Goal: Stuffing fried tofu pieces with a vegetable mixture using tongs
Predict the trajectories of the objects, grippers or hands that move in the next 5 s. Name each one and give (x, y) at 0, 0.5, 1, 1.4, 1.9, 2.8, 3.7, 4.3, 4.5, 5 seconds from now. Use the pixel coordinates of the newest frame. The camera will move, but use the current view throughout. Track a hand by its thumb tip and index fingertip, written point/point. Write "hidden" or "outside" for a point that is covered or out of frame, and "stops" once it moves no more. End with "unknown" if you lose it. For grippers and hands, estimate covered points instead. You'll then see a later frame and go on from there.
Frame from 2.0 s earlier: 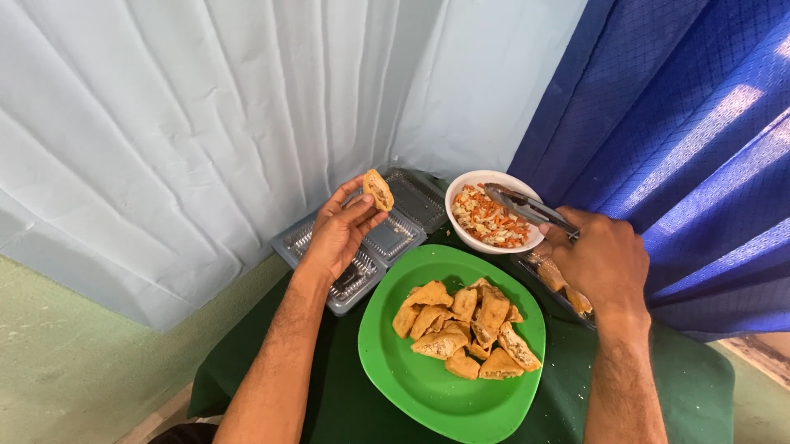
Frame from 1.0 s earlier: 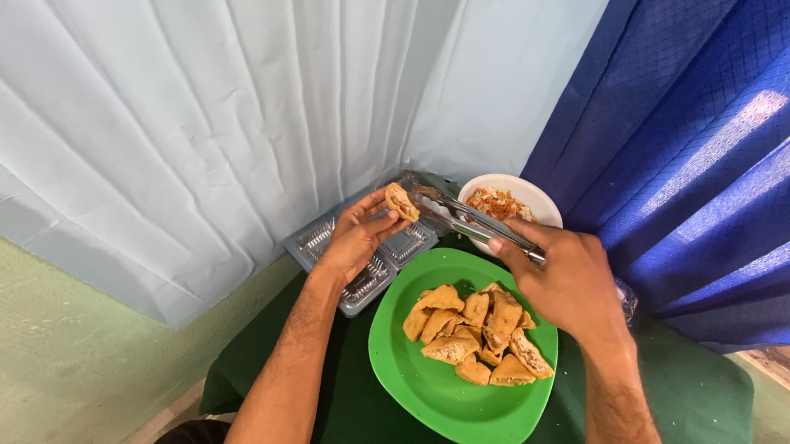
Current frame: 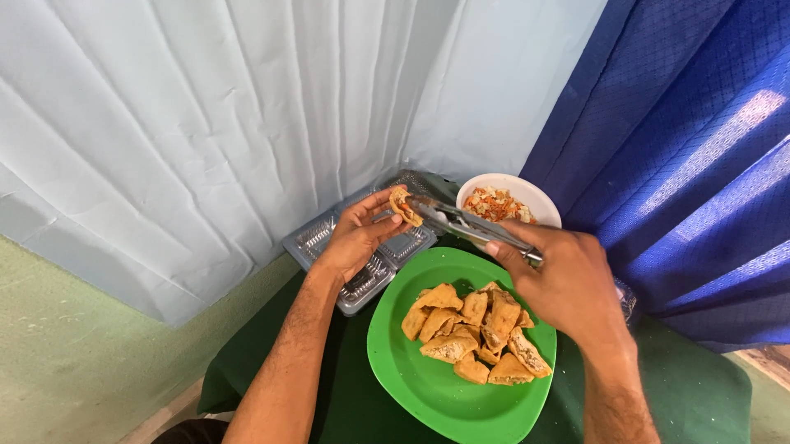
fried tofu piece: (405, 206) (391, 193) stops
metal tongs: (472, 226) (550, 224) (532, 223) (548, 213) (534, 226) (539, 219) (544, 214) (523, 224) (524, 233) (542, 212)
left hand: (403, 218)/(402, 186) (387, 206)/(383, 180) stops
right hand: (494, 243)/(491, 222) (567, 242)/(573, 232) (549, 241)/(555, 226) (567, 229)/(577, 234) (557, 234)/(559, 263) (558, 231)/(563, 249) (557, 234)/(566, 236) (550, 234)/(551, 250) (533, 245)/(543, 249) (552, 231)/(570, 226)

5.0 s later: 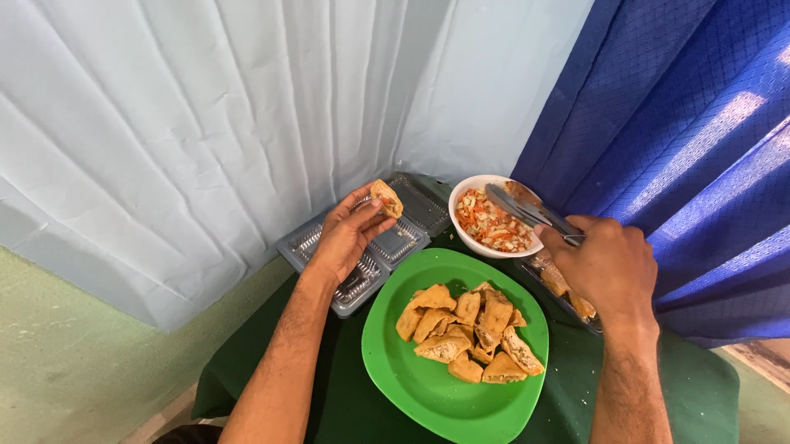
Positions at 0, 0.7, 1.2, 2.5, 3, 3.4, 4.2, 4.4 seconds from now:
fried tofu piece: (386, 199) (386, 199) (386, 199) (390, 204) (391, 204) (379, 204) (371, 206) (378, 204)
metal tongs: (533, 212) (541, 229) (511, 219) (465, 225) (461, 222) (520, 211) (547, 224) (550, 219)
right hand: (543, 231)/(560, 225) (548, 242)/(562, 234) (526, 238)/(534, 219) (486, 242)/(484, 224) (488, 234)/(488, 218) (532, 226)/(548, 220) (562, 236)/(569, 225) (566, 230)/(577, 219)

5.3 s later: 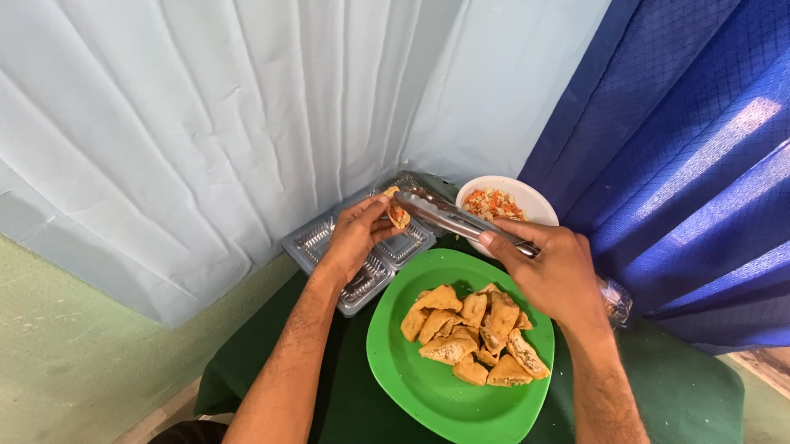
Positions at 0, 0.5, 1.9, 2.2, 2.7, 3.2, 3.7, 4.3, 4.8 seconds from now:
fried tofu piece: (396, 208) (388, 207) (388, 205) (390, 206) (390, 203) (398, 206) (397, 206) (379, 210) (382, 205)
metal tongs: (464, 222) (550, 220) (554, 221) (552, 226) (551, 219) (485, 224) (479, 217) (543, 224) (541, 221)
right hand: (485, 237)/(489, 220) (564, 232)/(578, 222) (568, 234)/(581, 222) (564, 239)/(573, 227) (564, 231)/(576, 219) (510, 237)/(509, 224) (501, 233)/(503, 217) (559, 235)/(564, 229) (555, 235)/(566, 221)

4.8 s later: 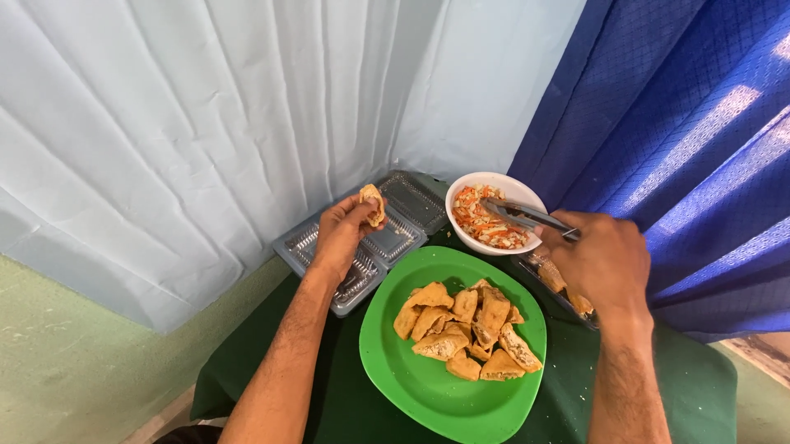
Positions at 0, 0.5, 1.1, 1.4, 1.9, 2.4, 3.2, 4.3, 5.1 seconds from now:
fried tofu piece: (372, 205) (382, 205) (388, 210) (388, 208) (378, 211) (377, 208) (382, 204) (390, 209) (376, 211)
metal tongs: (530, 216) (524, 213) (452, 222) (477, 209) (545, 214) (539, 217) (538, 211) (449, 227) (548, 215)
right hand: (543, 229)/(555, 215) (539, 223)/(551, 214) (476, 231)/(478, 217) (501, 227)/(504, 213) (560, 222)/(569, 219) (555, 227)/(561, 216) (553, 220)/(566, 217) (477, 235)/(475, 225) (562, 224)/(578, 216)

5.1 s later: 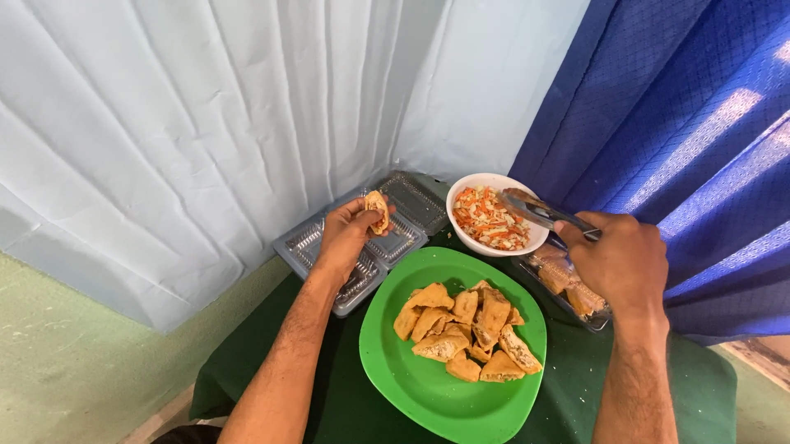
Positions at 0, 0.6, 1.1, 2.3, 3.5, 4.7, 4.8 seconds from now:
metal tongs: (548, 216) (536, 216) (546, 216) (542, 224) (520, 229) (524, 219) (526, 217)
left hand: (381, 214)/(388, 203) (378, 200)/(388, 202) stops
right hand: (562, 225)/(578, 217) (549, 225)/(561, 216) (560, 225)/(575, 218) (555, 229)/(565, 239) (526, 243)/(540, 240) (548, 219)/(579, 271) (545, 219)/(552, 251)

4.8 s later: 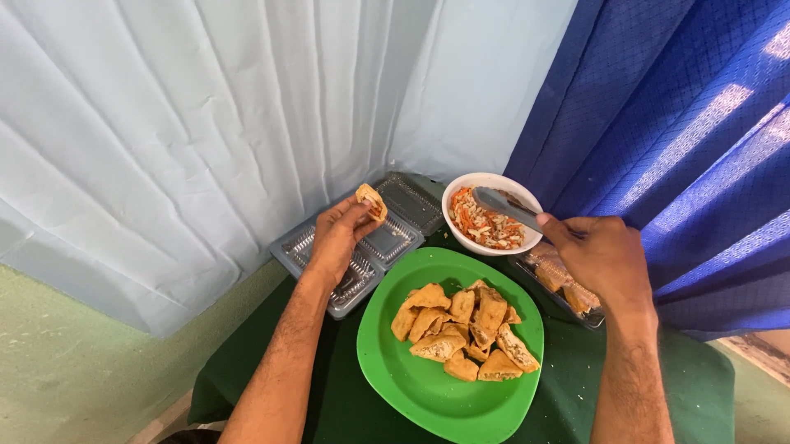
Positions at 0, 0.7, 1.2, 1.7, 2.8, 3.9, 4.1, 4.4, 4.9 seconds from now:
metal tongs: (521, 215) (504, 223) (492, 230) (497, 229) (499, 230) (513, 224) (522, 223) (511, 233) (519, 231)
right hand: (540, 216)/(548, 249) (502, 240)/(527, 234) (494, 258)/(513, 240) (510, 259)/(527, 245) (512, 253)/(527, 230) (521, 241)/(528, 243) (530, 241)/(536, 234) (523, 254)/(533, 245) (527, 256)/(534, 239)

